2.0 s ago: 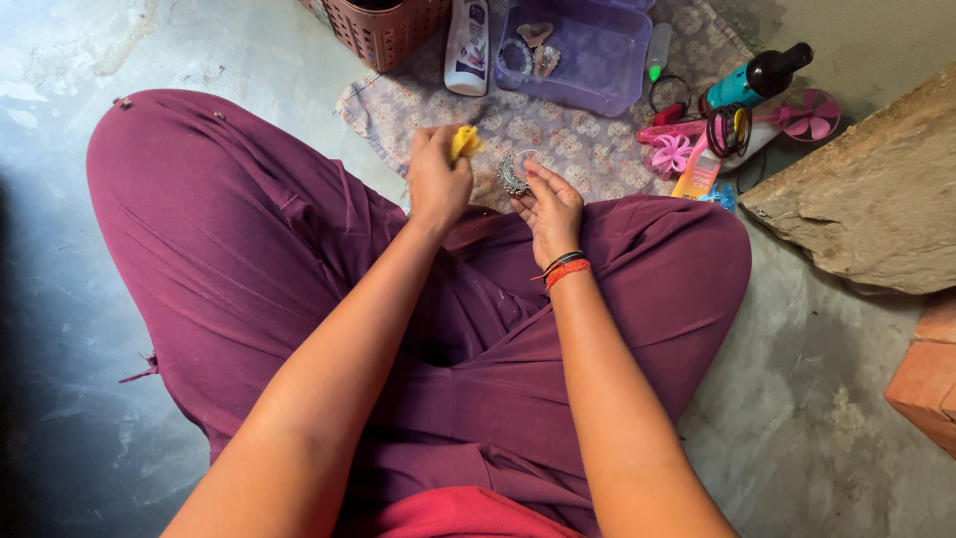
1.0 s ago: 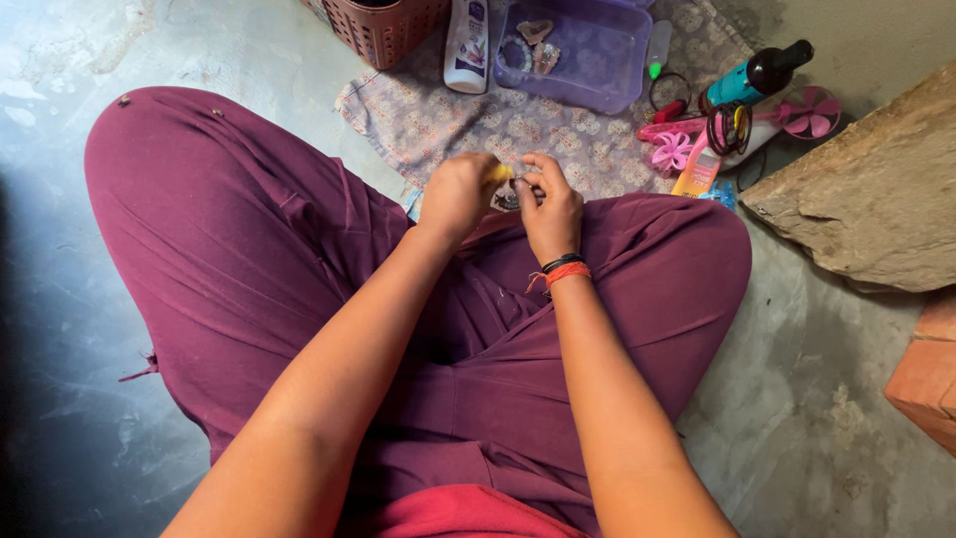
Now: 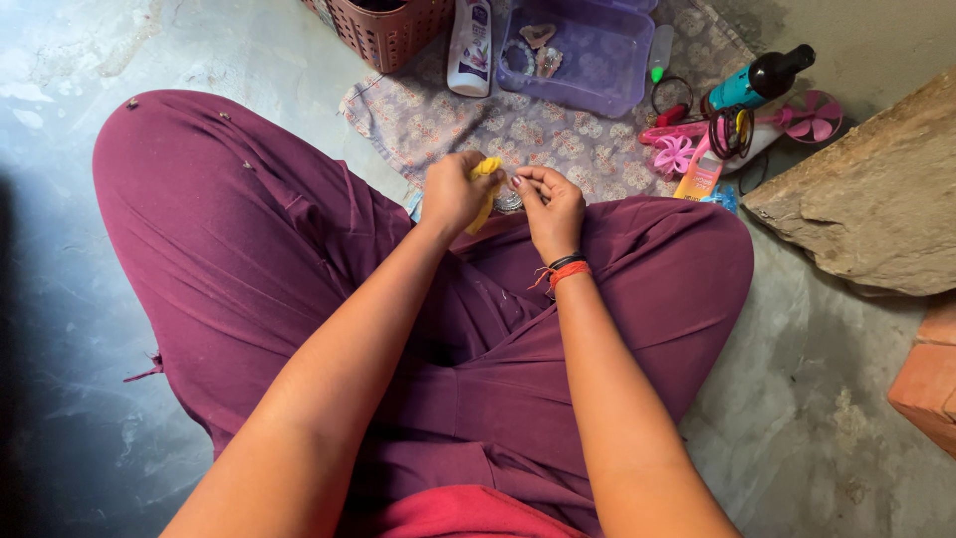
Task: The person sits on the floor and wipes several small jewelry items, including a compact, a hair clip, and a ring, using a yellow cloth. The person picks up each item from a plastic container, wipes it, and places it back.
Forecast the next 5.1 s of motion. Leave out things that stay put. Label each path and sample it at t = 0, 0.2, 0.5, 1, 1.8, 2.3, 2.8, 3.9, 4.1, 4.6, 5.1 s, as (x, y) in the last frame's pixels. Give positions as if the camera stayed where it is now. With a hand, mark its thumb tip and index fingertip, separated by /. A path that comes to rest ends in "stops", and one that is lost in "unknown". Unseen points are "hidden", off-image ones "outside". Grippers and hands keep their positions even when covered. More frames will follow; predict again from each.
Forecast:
yellow cloth: (485, 188) (484, 192) (463, 166) (505, 186) (497, 213) (500, 206) (492, 178) (483, 193) (486, 168) (483, 197) (484, 201)
silver hoop earring: (508, 196) (509, 192) (519, 184) (512, 203) (513, 204) (518, 200) (537, 175) (510, 180) stops
left hand: (501, 175)/(487, 172) (499, 172)/(494, 176) (453, 150)/(455, 149) (503, 190)/(509, 167) (488, 184)/(486, 175) (490, 185)/(485, 181) (477, 151)/(488, 155) (494, 170)/(482, 167) (491, 174)/(482, 163) (487, 167)/(482, 172) (490, 169)/(476, 164)
right hand: (517, 180)/(518, 170) (521, 177)/(521, 169) (536, 174)/(537, 168) (517, 186)/(514, 174) (515, 185)/(513, 177) (519, 179)/(518, 172) (535, 181)/(542, 159) (524, 180)/(532, 165) stops

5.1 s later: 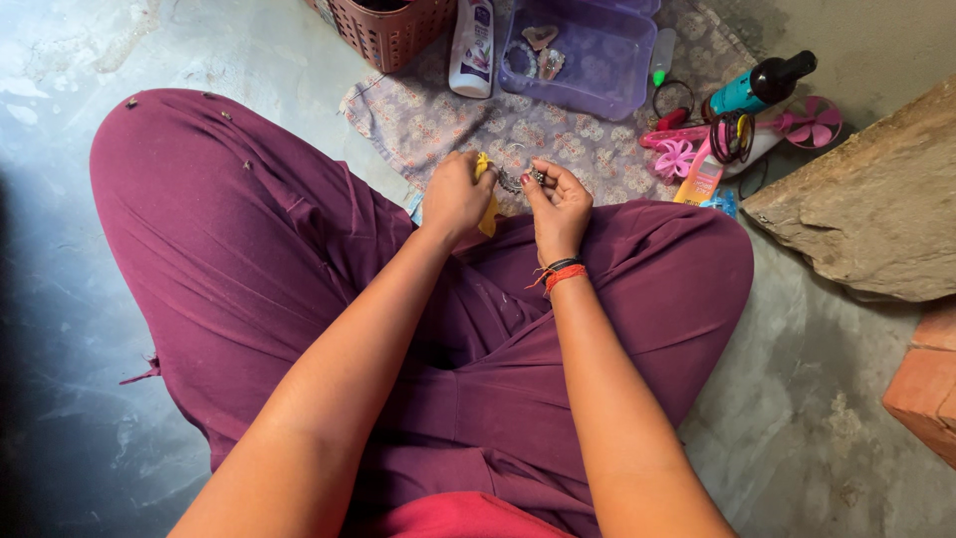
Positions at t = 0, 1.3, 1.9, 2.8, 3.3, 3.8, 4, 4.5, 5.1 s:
yellow cloth: (487, 202) (490, 188) (495, 196) (493, 184) (496, 186) (477, 153) (475, 149) (497, 160) (487, 163)
left hand: (493, 170)/(479, 164) (495, 166)/(487, 166) (508, 168)/(500, 172) (496, 148)/(493, 158) (500, 153)/(502, 154) (459, 141)/(442, 131) (469, 151)/(455, 137) (491, 174)/(494, 151) (486, 163)/(484, 147)
right hand: (524, 179)/(533, 163) (531, 174)/(540, 167) (540, 168)/(543, 161) (541, 175)/(545, 164) (532, 176)/(538, 165) (533, 177)/(542, 168) (534, 178)/(543, 168) (541, 178)/(544, 169) (549, 174)/(545, 170)

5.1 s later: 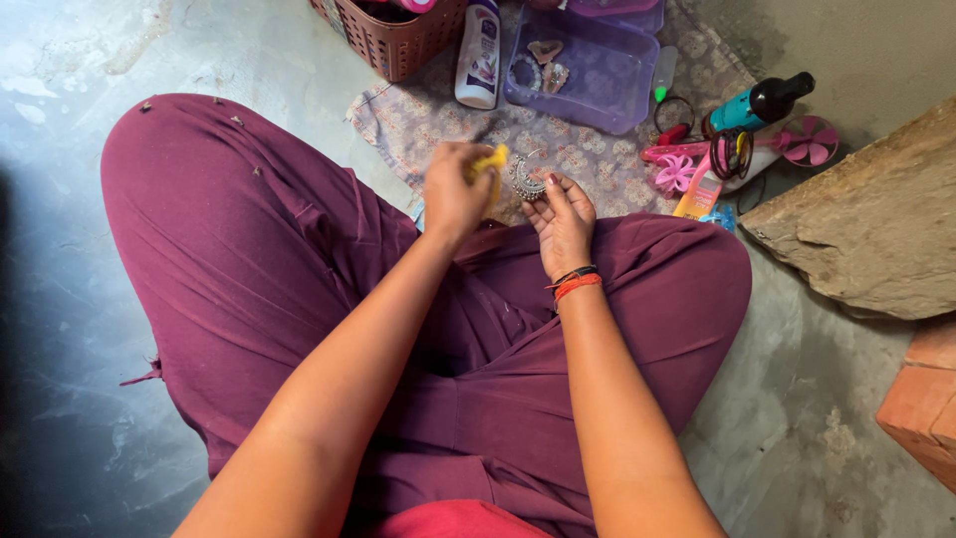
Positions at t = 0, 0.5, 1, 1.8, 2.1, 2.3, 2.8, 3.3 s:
yellow cloth: (491, 167) (499, 199) (496, 188) (470, 168) (473, 172) (479, 173) (484, 172) (475, 168)
silver hoop earring: (526, 181) (518, 211) (523, 190) (527, 197) (622, 161) (641, 154) stops
left hand: (490, 168)/(489, 152) (507, 178)/(505, 172) (501, 168)/(495, 160) (467, 150)/(458, 141) (472, 151)/(465, 142) (478, 153)/(472, 144) (486, 151)/(480, 144) (471, 146)/(464, 139)
right hand: (552, 180)/(548, 176) (525, 184)/(524, 177) (541, 180)/(541, 166) (542, 182)/(544, 178) (633, 156)/(639, 156) (653, 145)/(652, 147) (669, 157)/(669, 165) (677, 150)/(680, 153)

